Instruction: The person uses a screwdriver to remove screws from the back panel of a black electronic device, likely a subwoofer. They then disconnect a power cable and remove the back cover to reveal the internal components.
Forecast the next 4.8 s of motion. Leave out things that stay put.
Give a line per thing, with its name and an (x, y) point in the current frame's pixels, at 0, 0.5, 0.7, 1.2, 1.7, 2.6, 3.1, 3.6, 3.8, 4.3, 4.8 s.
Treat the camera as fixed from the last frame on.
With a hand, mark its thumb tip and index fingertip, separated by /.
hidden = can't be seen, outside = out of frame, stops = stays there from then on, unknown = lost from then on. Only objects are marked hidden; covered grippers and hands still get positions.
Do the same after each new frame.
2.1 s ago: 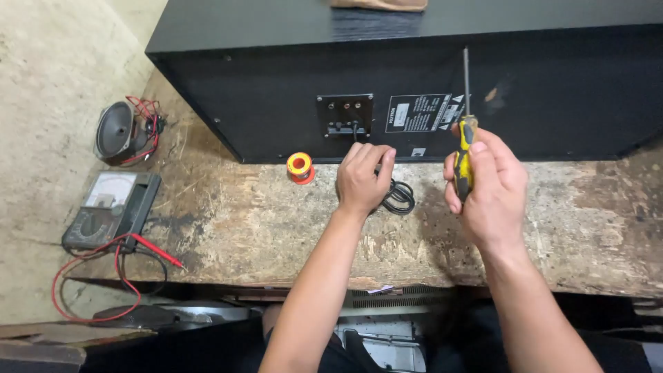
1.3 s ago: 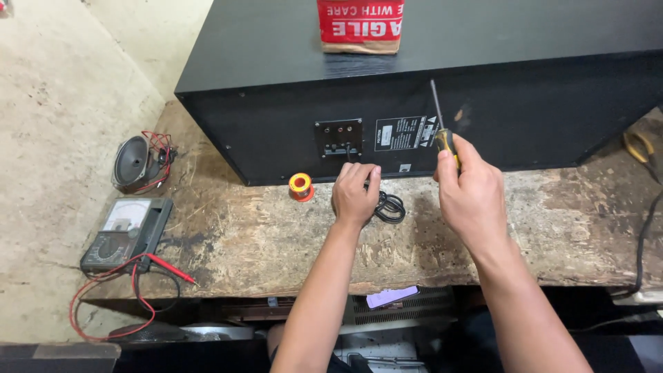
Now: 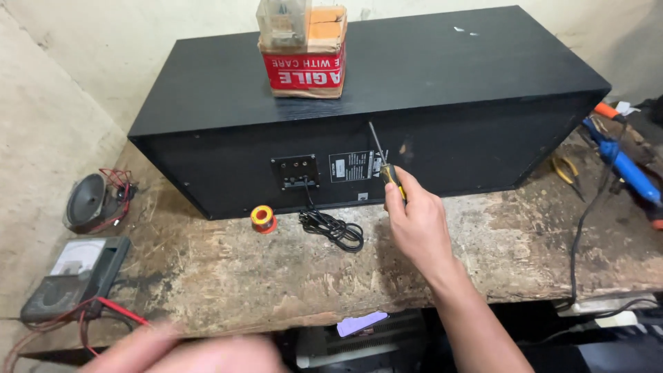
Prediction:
yellow and black screwdriver: (388, 171) (387, 165) (386, 165) (385, 165) (380, 170) (381, 171) (383, 145) (382, 145) (381, 148) (382, 177) (377, 181)
left hand: (339, 212)/(341, 207) (343, 202)/(331, 190) (326, 156)/(307, 143) (365, 130)/(347, 102) (364, 128)/(344, 104) (369, 134)/(347, 106) (370, 131)/(351, 108) (369, 130)/(351, 107) (359, 152)/(362, 138) (382, 132)/(391, 146) (375, 134)/(385, 144)
right hand: (392, 185)/(390, 171) (393, 181)/(385, 167) (389, 182)/(391, 163) (389, 185)/(392, 156) (383, 186)/(386, 161) (388, 181)/(384, 161) (385, 177)/(388, 168) (389, 174)/(386, 160) (389, 170)/(387, 158) (411, 179)/(378, 183) (396, 184)/(366, 186)

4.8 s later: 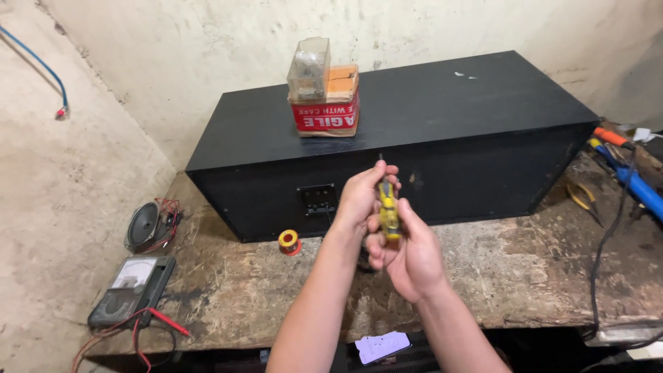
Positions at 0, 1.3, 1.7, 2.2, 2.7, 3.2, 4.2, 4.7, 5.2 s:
yellow and black screwdriver: (386, 201) (399, 197) (399, 198) (415, 200) (428, 201) (402, 200) stops
left hand: (385, 162)/(395, 170) (391, 159)/(397, 165) (383, 162)/(396, 160) (382, 154)/(385, 155) stops
right hand: (400, 202)/(376, 204) (392, 216)/(396, 189) (398, 211)/(400, 185) (416, 227)/(409, 202) (430, 222)/(427, 197) (403, 214)/(401, 188) (400, 223)/(397, 193) stops

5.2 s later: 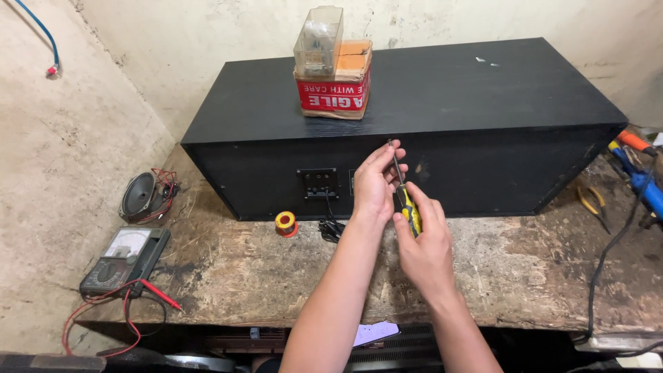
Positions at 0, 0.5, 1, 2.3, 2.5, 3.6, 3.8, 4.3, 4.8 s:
yellow and black screwdriver: (404, 195) (405, 195) (408, 196) (444, 232) (423, 243) (418, 236) (423, 239) stops
yellow and orange solder spool: (286, 224) (286, 224) (286, 224) (286, 224) (286, 224) (247, 99) (265, 100) stops
black power cable: (330, 229) (330, 229) (330, 229) (330, 229) (330, 229) (330, 229) (330, 229) (333, 251) (363, 254)
left hand: (393, 149)/(396, 141) (402, 152)/(400, 157) (395, 148)/(406, 154) (298, 196)/(303, 196) (211, 218)/(213, 220) (254, 99)/(235, 78) (260, 120)/(214, 95) (328, 247)/(319, 233) (356, 244)/(349, 232)
right hand: (399, 217)/(408, 184) (401, 207)/(405, 179) (407, 216)/(413, 190) (458, 247)/(465, 235) (439, 256)/(439, 240) (431, 245)/(433, 231) (393, 242)/(394, 236) (338, 250)/(342, 251) (377, 251)/(376, 241)

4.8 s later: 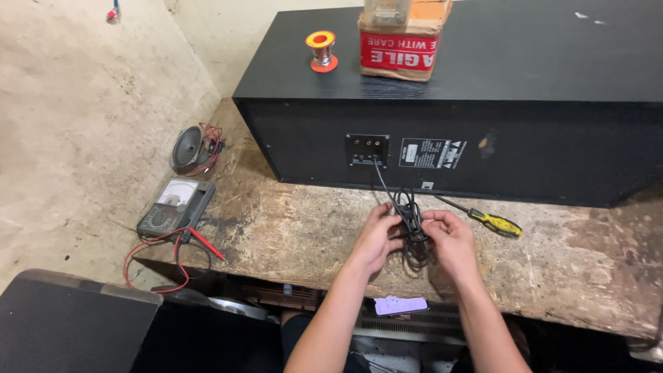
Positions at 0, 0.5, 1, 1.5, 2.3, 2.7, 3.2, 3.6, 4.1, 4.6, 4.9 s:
yellow and black screwdriver: (481, 217) (481, 217) (481, 217) (481, 217) (375, 196) (273, 183) (255, 166) (249, 161) (248, 146) (255, 153) (246, 146)
black power cable: (411, 226) (407, 227) (463, 213) (460, 226) (458, 235) stops
left hand: (403, 216)/(394, 203) (382, 212)/(380, 206) (418, 216)/(401, 202) (439, 244)/(432, 225) (347, 185)/(353, 177) (268, 209)/(268, 201) (267, 194)/(251, 174) (264, 189)/(247, 169) (270, 162)/(247, 149) (245, 151)/(259, 166) (266, 167)/(241, 157)
right hand: (424, 225)/(424, 215) (522, 244)/(550, 227) (626, 270)/(621, 239) (573, 225)/(563, 195) (375, 207)/(382, 194) (285, 188)/(284, 185) (274, 173)/(272, 163) (268, 166)/(265, 159) (275, 147)/(268, 137) (264, 148)/(260, 141) (271, 138)/(269, 135)

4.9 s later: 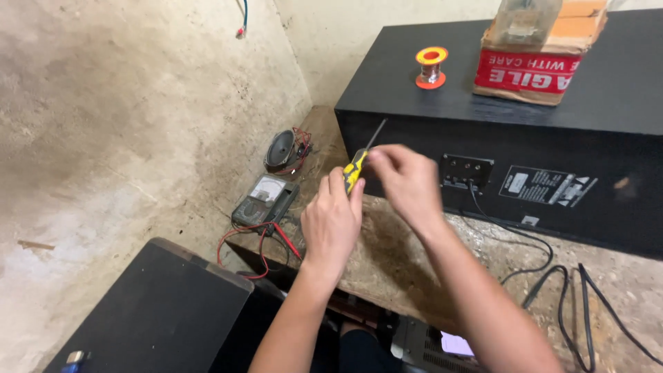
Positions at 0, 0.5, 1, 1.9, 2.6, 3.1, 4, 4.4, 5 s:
yellow and black screwdriver: (357, 164) (353, 155) (357, 161) (348, 155) (347, 161) (347, 171) (351, 178) (376, 198) (396, 219)
left hand: (365, 182)/(342, 170) (341, 154)/(348, 178) (349, 158)/(338, 178) (332, 153)/(339, 199) (327, 158)/(353, 193) (353, 184)/(341, 188) (332, 168)/(341, 181) (385, 121)/(382, 127) (330, 193)/(330, 200)
right hand: (371, 154)/(369, 150) (411, 124)/(409, 104) (365, 167)/(356, 155) (358, 145)/(347, 135) (361, 147)/(345, 135) (356, 140)/(350, 142) (358, 158)/(356, 148) (363, 176)/(367, 170) (387, 210)/(386, 206)

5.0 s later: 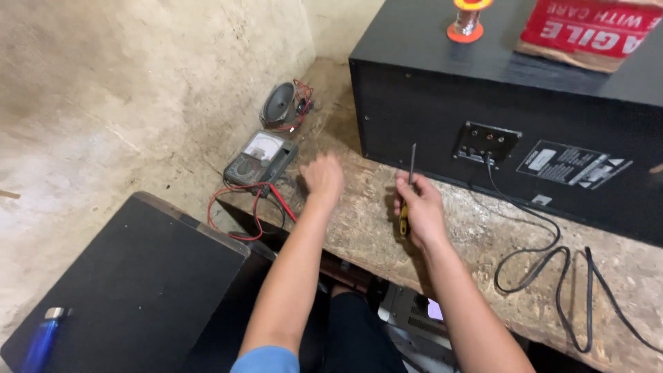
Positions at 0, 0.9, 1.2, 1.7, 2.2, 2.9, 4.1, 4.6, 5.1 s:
yellow and black screwdriver: (408, 192) (358, 168) (355, 166) (341, 159) (344, 150) (339, 159) (337, 157) (342, 161) (341, 167)
left hand: (336, 158)/(334, 166) (348, 186)/(349, 188) (351, 190)/(347, 191) (337, 179)/(326, 171) (327, 147)/(334, 163) (335, 155)/(341, 166) (334, 173)/(312, 162) (329, 159)/(346, 179) (345, 185)/(328, 175)
right hand: (398, 182)/(396, 177) (359, 150)/(350, 148) (357, 151)/(349, 147) (351, 142)/(342, 137) (353, 141)/(338, 139) (343, 146)/(333, 140) (343, 149)/(333, 141) (349, 147)/(338, 140) (340, 146)/(339, 150)

